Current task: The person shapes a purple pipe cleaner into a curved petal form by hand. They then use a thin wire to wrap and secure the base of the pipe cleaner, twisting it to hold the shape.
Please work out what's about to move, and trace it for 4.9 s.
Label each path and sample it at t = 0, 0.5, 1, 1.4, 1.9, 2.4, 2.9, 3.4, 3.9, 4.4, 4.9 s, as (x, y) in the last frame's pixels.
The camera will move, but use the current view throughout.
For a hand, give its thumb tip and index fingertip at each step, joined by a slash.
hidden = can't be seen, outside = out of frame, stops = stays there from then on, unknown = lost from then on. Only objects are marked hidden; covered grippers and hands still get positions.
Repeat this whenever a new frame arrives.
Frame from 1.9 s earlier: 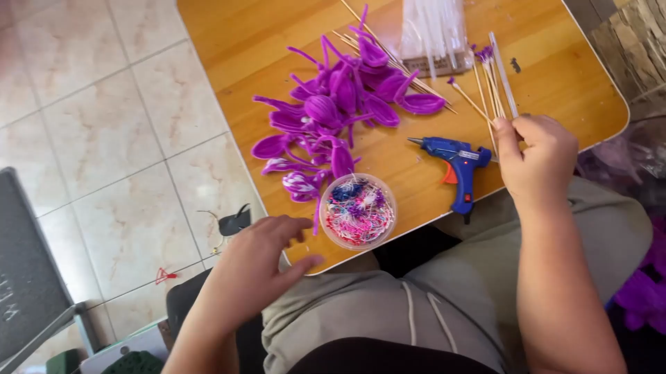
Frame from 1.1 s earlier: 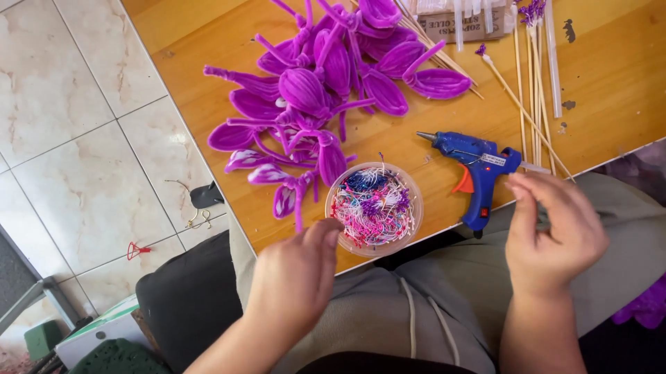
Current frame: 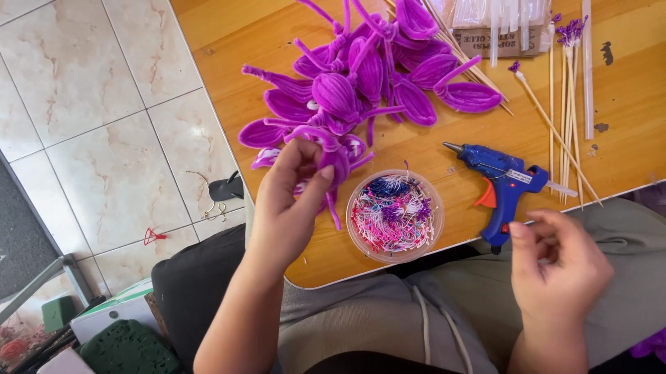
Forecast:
purple pipe cleaner petal: (334, 166) (390, 248) (427, 232) (379, 219) (427, 219) (458, 245) (465, 273) (442, 247) (441, 241) (448, 230) (434, 239)
left hand: (330, 170)/(327, 171) (414, 258)/(404, 222) (407, 284)/(452, 242) (411, 244)/(401, 237) (435, 252)/(416, 263) (442, 276)/(454, 291) (440, 293)/(406, 300) (423, 268)/(393, 285) (418, 263)/(386, 280) (441, 251)/(413, 281) (414, 256)/(374, 260)
right hand: (517, 219)/(531, 220) (437, 266)/(429, 283) (432, 263)/(415, 275) (501, 231)/(503, 227) (496, 241)/(510, 237) (451, 247)/(445, 228) (444, 265)/(435, 259) (425, 243)/(420, 230) (421, 232)/(418, 226) (436, 231)/(427, 212) (459, 248)/(465, 234)

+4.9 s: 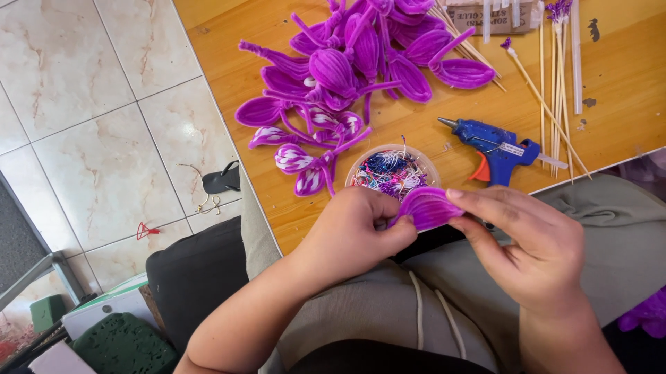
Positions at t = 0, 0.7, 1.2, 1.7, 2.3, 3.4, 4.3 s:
purple pipe cleaner petal: (428, 208) (454, 198) (449, 204) (456, 202) (449, 183) (462, 176) (467, 166)
left hand: (408, 225)/(370, 229) (439, 221)/(443, 244) (428, 214)/(429, 241) (436, 224)/(441, 247) (433, 200)/(419, 223) (441, 184)/(439, 200) (448, 183)/(446, 187)
right hand: (452, 214)/(457, 199) (437, 202)/(433, 192) (438, 209)/(432, 180) (433, 207)/(422, 185) (447, 195)/(444, 180) (459, 189)/(455, 179) (462, 184)/(463, 190)

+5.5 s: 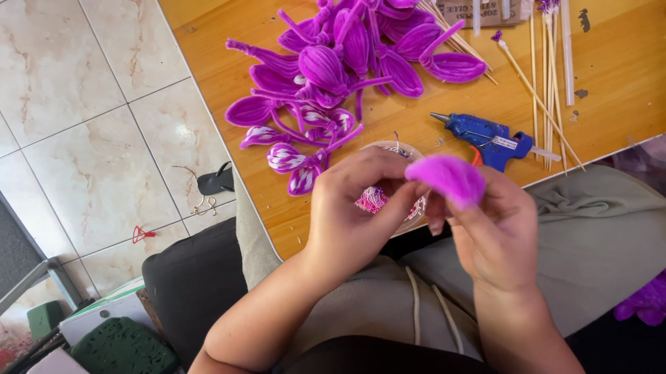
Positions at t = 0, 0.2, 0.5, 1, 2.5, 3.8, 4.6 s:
purple pipe cleaner petal: (447, 178) (431, 235) (444, 233) (443, 239) (445, 215) (371, 131) (384, 167)
left hand: (425, 181)/(426, 181) (406, 210)/(430, 192) (419, 222)/(439, 206) (422, 220)/(440, 196) (423, 243)/(387, 252) (351, 190)/(337, 214) (368, 210)/(382, 228)
right hand: (456, 195)/(441, 174) (453, 240)/(468, 212) (449, 270)/(427, 258) (447, 282)/(430, 279) (466, 181)/(454, 183) (368, 132)/(390, 130) (362, 186)/(359, 184)

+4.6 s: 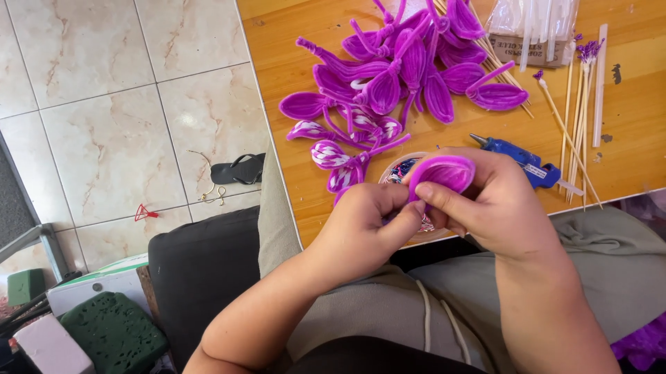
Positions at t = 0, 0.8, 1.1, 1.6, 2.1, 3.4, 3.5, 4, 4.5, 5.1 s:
purple pipe cleaner petal: (441, 172) (433, 177) (434, 174) (434, 198) (444, 226) (449, 261) (436, 233) (345, 208) (346, 205) (341, 204)
purple pipe cleaner petal: (499, 97) (499, 97) (499, 97) (499, 97) (499, 97) (499, 97) (499, 97) (499, 97) (517, 104) (498, 221)
left hand: (421, 209)/(430, 229) (421, 208)/(378, 226) (412, 196)/(377, 222) (413, 211)/(376, 235) (423, 242)/(371, 240) (430, 215)/(457, 205) (407, 207)/(426, 197) (344, 230)/(323, 244) (342, 197)/(331, 196) (465, 261)/(470, 275)
right hand: (416, 187)/(412, 185) (424, 166)/(424, 168) (433, 179)/(427, 170) (456, 198)/(454, 180) (474, 220)/(479, 215) (446, 238)/(454, 222) (441, 226)/(451, 209) (531, 108)/(541, 94) (535, 103)/(546, 96) (514, 204)/(529, 197)

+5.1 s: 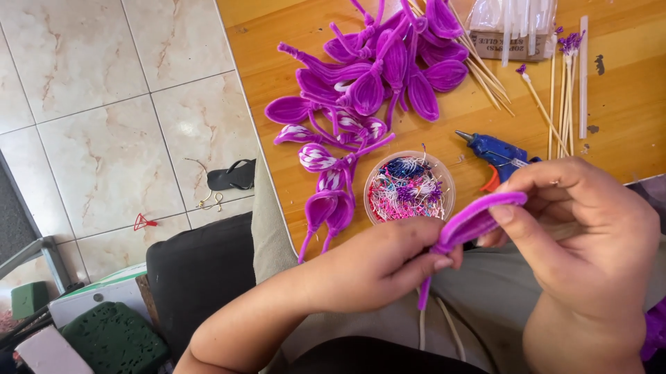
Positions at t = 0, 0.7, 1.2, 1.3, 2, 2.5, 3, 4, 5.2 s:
purple pipe cleaner petal: (479, 216) (455, 173) (459, 185) (456, 179) (413, 140) (412, 152) (400, 153) (440, 178) (447, 185)
left hand: (446, 258)/(453, 271) (434, 206)/(414, 222) (429, 203)/(426, 230) (427, 194)/(422, 223) (399, 169)/(403, 197) (402, 179)/(378, 210) (387, 181)/(368, 209) (414, 202)/(384, 221) (415, 199)/(405, 225)
right hand: (494, 199)/(508, 191) (464, 162)/(483, 151) (435, 192)/(423, 174) (437, 193)/(424, 164) (482, 124)/(503, 61) (425, 167)/(417, 168) (499, 122)/(484, 130) (414, 177)/(405, 171) (427, 171)/(411, 160)

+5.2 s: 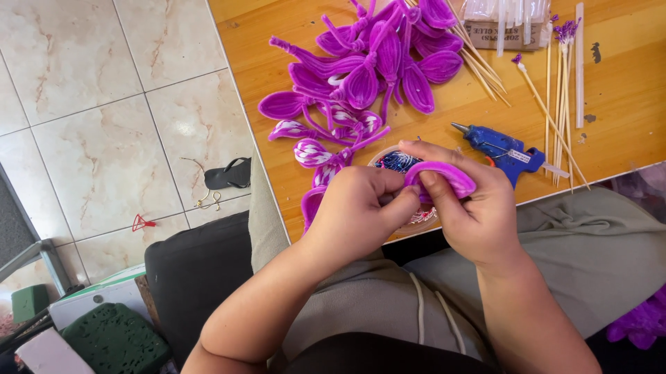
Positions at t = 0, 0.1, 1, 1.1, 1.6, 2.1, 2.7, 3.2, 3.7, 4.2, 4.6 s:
purple pipe cleaner petal: (441, 177) (444, 176) (438, 169) (447, 171) (453, 187) (448, 180) (465, 161) (475, 173) (470, 176) (469, 180) (470, 183)
left hand: (411, 192)/(401, 218) (415, 195)/(402, 220) (410, 192)/(378, 213) (421, 194)/(387, 215) (413, 200)/(373, 206) (417, 194)/(378, 206) (433, 178)/(432, 215) (447, 193)/(408, 212) (438, 193)/(401, 212) (441, 200)/(400, 220) (442, 206)/(396, 222)
right hand: (423, 163)/(406, 152) (423, 162)/(405, 151) (445, 161)/(458, 141) (457, 152)/(467, 153) (467, 205)/(487, 167) (470, 184)/(492, 172) (444, 172)/(431, 149) (446, 165)/(436, 168) (449, 165)/(429, 158) (445, 171)/(426, 162) (443, 173)/(429, 159)

